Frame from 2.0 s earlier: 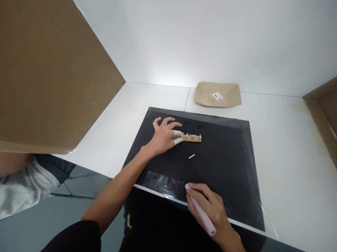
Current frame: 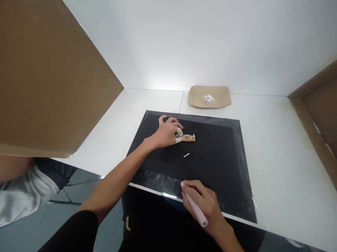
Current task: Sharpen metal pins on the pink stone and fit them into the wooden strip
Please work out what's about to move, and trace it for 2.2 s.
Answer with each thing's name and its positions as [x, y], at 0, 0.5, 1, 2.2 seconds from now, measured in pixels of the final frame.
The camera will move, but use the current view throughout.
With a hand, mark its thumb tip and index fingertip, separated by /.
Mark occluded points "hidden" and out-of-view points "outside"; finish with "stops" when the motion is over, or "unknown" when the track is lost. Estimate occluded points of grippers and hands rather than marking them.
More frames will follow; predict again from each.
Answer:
left hand: [180, 137]/[180, 139] [181, 138]/[180, 138] [180, 134]/[180, 134] [159, 152]/[163, 147]

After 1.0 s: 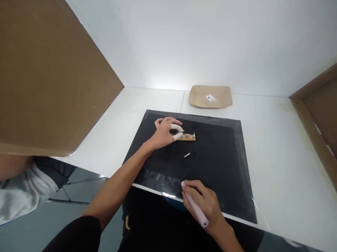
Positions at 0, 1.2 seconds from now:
left hand: [180, 133]/[181, 134] [160, 151]/[163, 147]

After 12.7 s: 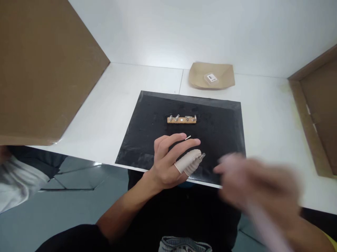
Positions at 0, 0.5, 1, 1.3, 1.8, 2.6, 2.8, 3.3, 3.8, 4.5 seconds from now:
pink sharpening stick: hidden hidden [219, 203] [227, 176] [220, 170] [216, 167] [216, 167] [215, 168] [215, 171] [210, 173]
small clear nail-shaped tip: [203, 156] [201, 152] [191, 136] [184, 120] [184, 120] [186, 125] stops
left hand: [198, 156]/[199, 155] [200, 154]/[201, 155] [189, 136]/[190, 136] [182, 123]/[183, 122] [180, 120]/[181, 113] [179, 119]/[182, 114] [179, 119]/[183, 117] [179, 119]/[183, 117] [178, 119]/[180, 122] [181, 120]/[181, 120]

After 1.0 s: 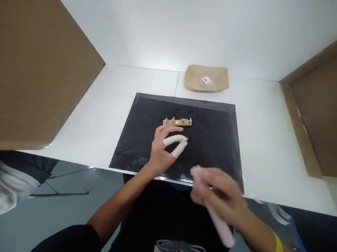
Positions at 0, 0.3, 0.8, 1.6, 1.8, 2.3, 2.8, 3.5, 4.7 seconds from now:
pink sharpening stick: [213, 208] [222, 180] [215, 173] [211, 170] [211, 170] [210, 172] [210, 174] [206, 177] [204, 176]
small clear nail-shaped tip: [187, 139] [181, 122] [180, 122] [182, 128] stops
left hand: [185, 139]/[186, 139] [178, 125]/[179, 124] [176, 123]/[177, 116] [176, 122]/[178, 116] [175, 121]/[179, 119] [176, 121]/[180, 120] [174, 122]/[176, 124] [177, 122]/[178, 122] [178, 130]/[181, 126]
right hand: [197, 180]/[194, 172] [205, 163]/[207, 160] [201, 159]/[203, 157] [199, 157]/[199, 155] [199, 157]/[198, 156] [198, 158]/[197, 156] [197, 160]/[197, 158] [193, 164]/[192, 161] [193, 165]/[192, 162]

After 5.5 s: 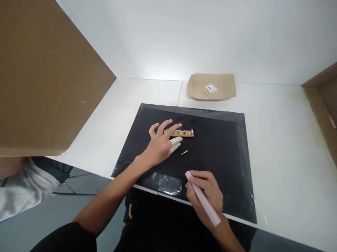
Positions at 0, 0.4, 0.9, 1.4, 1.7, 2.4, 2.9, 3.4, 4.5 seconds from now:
small clear nail-shaped tip: [182, 141] [179, 141] [178, 147] [177, 150] stops
left hand: [177, 142]/[179, 141] [172, 141]/[174, 143] [175, 149]/[175, 149] [176, 153]/[175, 151] [176, 150]/[176, 144] [184, 130]/[183, 133] [187, 128]/[184, 130] [187, 133]/[188, 130] [181, 135]/[180, 131]

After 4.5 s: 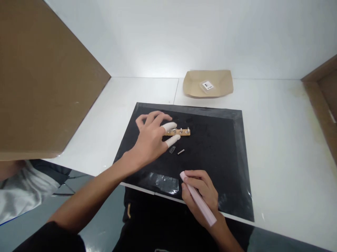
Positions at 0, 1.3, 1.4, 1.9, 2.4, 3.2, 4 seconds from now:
small clear nail-shaped tip: [172, 150] [180, 133] [181, 131] [182, 128] stops
left hand: [177, 135]/[176, 131] [175, 144]/[176, 141] [176, 141]/[176, 139] [178, 139]/[179, 136] [179, 139]/[181, 137] [178, 135]/[181, 137] [181, 146]/[181, 131]

